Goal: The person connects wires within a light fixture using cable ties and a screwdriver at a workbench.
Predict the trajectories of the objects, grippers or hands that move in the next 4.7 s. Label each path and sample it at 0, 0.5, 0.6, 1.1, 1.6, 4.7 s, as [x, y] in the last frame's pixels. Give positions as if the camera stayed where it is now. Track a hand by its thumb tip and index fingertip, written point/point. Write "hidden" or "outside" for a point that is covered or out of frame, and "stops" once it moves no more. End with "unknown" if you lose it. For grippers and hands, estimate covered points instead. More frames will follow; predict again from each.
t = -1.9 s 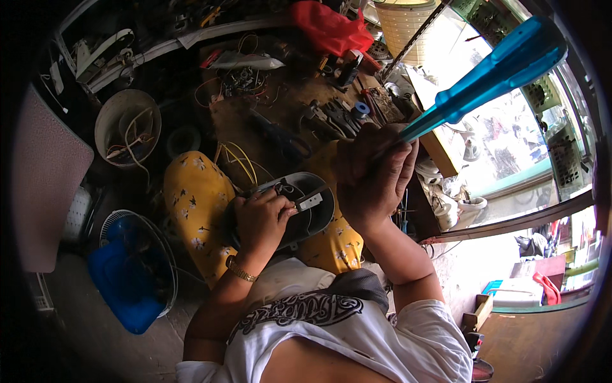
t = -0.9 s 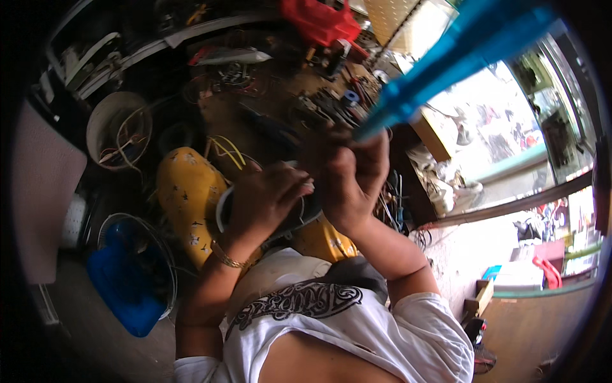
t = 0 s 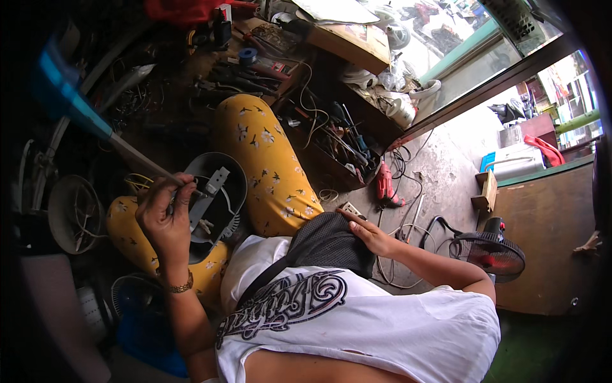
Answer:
long blue-handled screwdriver: [103, 132] [198, 76] [225, 74] [190, 64] [121, 112] [75, 163]
left hand: [191, 183]/[186, 181] [201, 184]/[198, 181] [205, 185]/[201, 179] [192, 183]/[188, 167] [172, 164]/[172, 151] unknown
right hand: [350, 224]/[339, 211] [376, 43]/outside unknown

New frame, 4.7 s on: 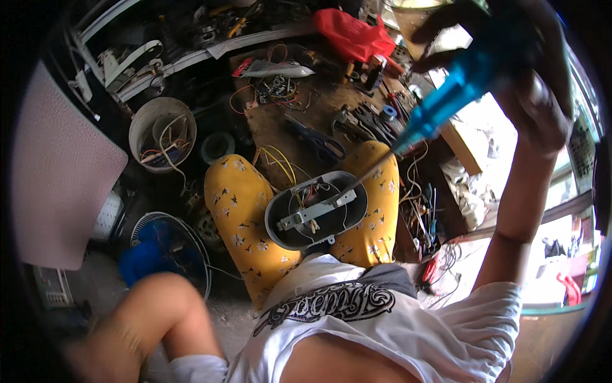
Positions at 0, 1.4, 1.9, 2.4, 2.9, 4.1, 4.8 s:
long blue-handled screwdriver: [413, 134] [439, 150] [436, 141] [429, 146] [429, 140] [435, 134] [429, 150]
small metal screw: hidden hidden hidden hidden hidden [244, 153] [267, 168]
left hand: [44, 267]/[29, 236] [453, 72]/[477, 144] [452, 90]/[472, 136] [453, 116]/[456, 131] [430, 117]/[429, 131] [242, 154]/[252, 143] [263, 166]/[269, 169]

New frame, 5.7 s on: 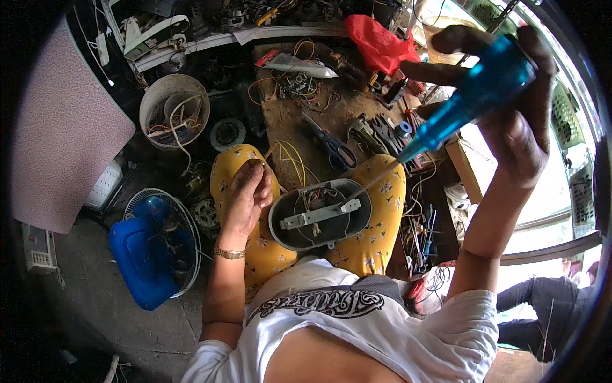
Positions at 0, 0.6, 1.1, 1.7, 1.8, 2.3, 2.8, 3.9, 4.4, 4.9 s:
long blue-handled screwdriver: [419, 146] [418, 153] [488, 127] [484, 128] [483, 129] [418, 151] [393, 158] [355, 173] [466, 138] [482, 165]
small metal screw: [262, 164] [292, 178] [306, 187] [312, 187] [312, 187] hidden hidden hidden hidden hidden
left hand: [258, 164]/[265, 171] [290, 179]/[291, 178] [305, 188]/[306, 187] [310, 190]/[311, 187] [310, 190]/[311, 188] [307, 216]/[308, 209] [306, 217]/[307, 212] [337, 208]/[344, 186] [311, 206]/[316, 204] [309, 209]/[312, 206]
right hand: [510, 119]/[518, 32] [472, 113]/[528, 30] [586, 109]/[560, 89] [584, 105]/[561, 101] [581, 102]/[558, 98] [567, 107]/[508, 56] unknown

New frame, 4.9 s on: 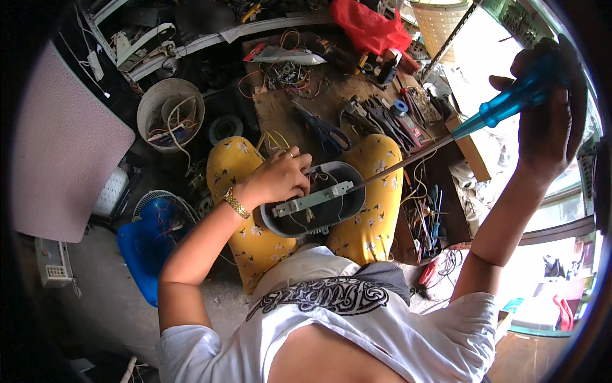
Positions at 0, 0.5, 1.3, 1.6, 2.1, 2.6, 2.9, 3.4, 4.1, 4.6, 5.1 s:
long blue-handled screwdriver: [467, 128] [492, 180] [475, 212] [480, 203] [409, 199] [369, 241] [368, 239] [401, 213] [357, 112] stops
gray oval fixture housing with metal bracket and wires: [313, 199] [313, 200] [314, 200] [313, 200] [313, 201] [318, 209] [317, 207] [318, 199] [318, 202] [317, 204] [317, 222]
left hand: [301, 195]/[303, 193] [292, 194]/[306, 196] [291, 200]/[296, 198] [290, 200]/[293, 197] [291, 204]/[292, 200] [293, 204]/[295, 196] [297, 204]/[305, 197] [286, 227]/[291, 203] [277, 244]/[278, 229] [264, 222]/[301, 223] [260, 223]/[295, 214]
right hand: [564, 94]/[556, 40] [557, 113]/[549, 78] [516, 149]/[514, 129] [526, 138]/[524, 120] [387, 193]/[387, 184] [358, 247]/[346, 232] [357, 245]/[343, 229] [379, 206]/[381, 184] [306, 103]/[300, 92] [304, 188]/[299, 166] [326, 189]/[321, 179]

